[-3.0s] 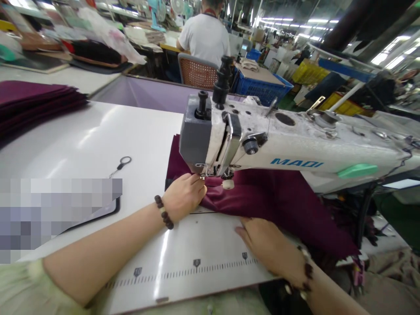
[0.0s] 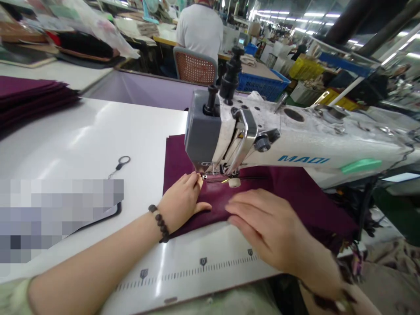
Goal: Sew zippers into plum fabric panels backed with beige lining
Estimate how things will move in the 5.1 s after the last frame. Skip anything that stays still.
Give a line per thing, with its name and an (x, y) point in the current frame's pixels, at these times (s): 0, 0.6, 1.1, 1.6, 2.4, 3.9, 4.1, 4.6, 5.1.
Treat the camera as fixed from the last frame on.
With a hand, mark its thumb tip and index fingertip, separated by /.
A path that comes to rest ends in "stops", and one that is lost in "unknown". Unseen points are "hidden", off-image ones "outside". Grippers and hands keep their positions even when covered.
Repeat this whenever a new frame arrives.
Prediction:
plum fabric panel with zipper: (256, 191) (255, 193) (256, 193) (256, 192) (255, 191) (244, 241) (235, 244) (218, 245) (217, 243)
left hand: (211, 206)/(203, 184) (210, 207)/(201, 179) (210, 206)/(203, 179) (210, 207)/(202, 179) (210, 204)/(203, 176) (204, 195)/(201, 184) (210, 210)/(206, 184) (203, 213)/(207, 187) (204, 213)/(207, 187)

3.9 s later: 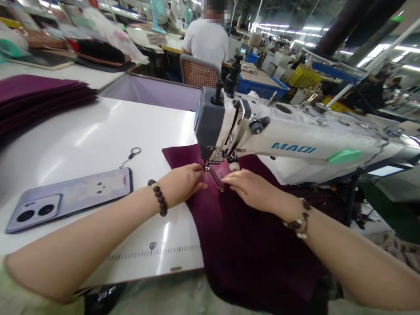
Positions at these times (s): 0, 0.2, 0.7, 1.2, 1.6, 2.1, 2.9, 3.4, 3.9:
plum fabric panel with zipper: (241, 223) (234, 227) (218, 228) (217, 225) (218, 222) (217, 221) (219, 222) (219, 233) (240, 220)
left hand: (206, 183)/(204, 174) (211, 197)/(208, 174) (205, 200)/(209, 177) (206, 200)/(209, 178) (206, 199)/(209, 178) (206, 197)/(209, 177) (197, 218)/(201, 198) (165, 275)/(195, 251) (213, 249)/(219, 235)
right hand: (232, 189)/(220, 186) (224, 188)/(215, 176) (215, 195)/(211, 181) (218, 193)/(211, 180) (219, 192)/(211, 180) (218, 190)/(211, 177) (222, 194)/(210, 192) (226, 250)/(218, 212) (255, 266)/(246, 236)

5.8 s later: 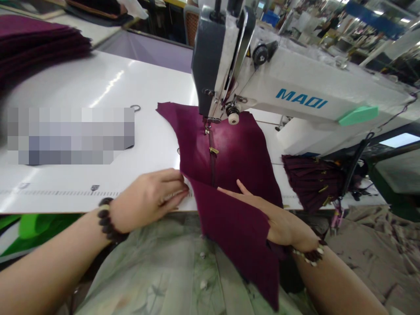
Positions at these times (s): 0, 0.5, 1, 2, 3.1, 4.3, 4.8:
plum fabric panel with zipper: (223, 188) (220, 189) (217, 187) (215, 192) (215, 183) (213, 172) (212, 170)
right hand: (240, 217)/(216, 197) (237, 224)/(213, 202) (240, 265)/(211, 210) (218, 164)/(211, 150) (215, 164)/(210, 149) (212, 147)/(209, 136) (212, 145)/(210, 133)

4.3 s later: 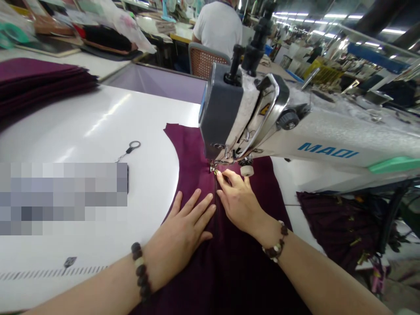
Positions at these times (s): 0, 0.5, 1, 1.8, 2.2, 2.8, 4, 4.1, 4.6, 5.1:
plum fabric panel with zipper: (222, 223) (220, 220) (220, 215) (218, 211) (218, 203) (216, 185) (217, 178) (217, 178) (216, 173) (215, 167)
left hand: (213, 229)/(216, 208) (212, 226)/(216, 205) (212, 215)/(216, 194) (206, 238)/(216, 210) (205, 230)/(215, 203) (206, 208)/(213, 188) (208, 212)/(215, 187) (208, 212)/(215, 188) (209, 205)/(215, 186) (210, 193)/(215, 177)
right hand: (221, 190)/(216, 174) (220, 186)/(217, 171) (219, 178)/(216, 164) (224, 206)/(217, 185) (225, 199)/(216, 184) (223, 185)/(216, 173) (224, 192)/(215, 184) (224, 192)/(215, 184) (224, 187)/(215, 180) (222, 178)/(215, 172)

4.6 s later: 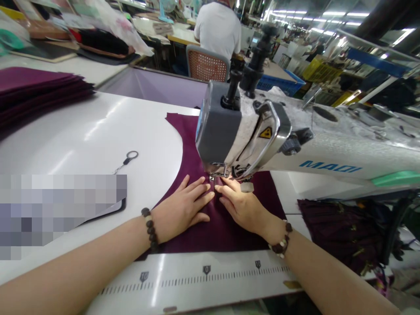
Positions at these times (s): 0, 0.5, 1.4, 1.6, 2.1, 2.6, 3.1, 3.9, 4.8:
plum fabric panel with zipper: (215, 184) (215, 177) (214, 174) (217, 174) (234, 209) stops
left hand: (209, 217)/(215, 196) (209, 204)/(214, 187) (210, 198)/(216, 185) (206, 196)/(214, 185) (212, 200)/(209, 189) (219, 214)/(211, 183) (215, 214)/(212, 184) (212, 212)/(212, 184) (210, 210)/(212, 184)
right hand: (224, 198)/(215, 191) (221, 188)/(215, 181) (222, 183)/(219, 184) (229, 183)/(231, 178) (216, 252)/(216, 228) (217, 200)/(218, 181) (222, 196)/(217, 179) (219, 198)/(215, 180) (217, 196)/(216, 180)

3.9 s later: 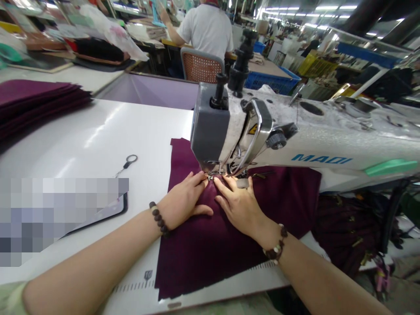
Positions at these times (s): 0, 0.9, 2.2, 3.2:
plum fabric panel with zipper: (233, 206) (234, 205) (233, 206) (222, 201)
left hand: (212, 210)/(211, 183) (210, 209)/(211, 183) (207, 204)/(205, 178) (186, 228)/(188, 198)
right hand: (218, 196)/(214, 179) (216, 194)/(214, 179) (224, 192)/(223, 178) (250, 189)/(245, 178)

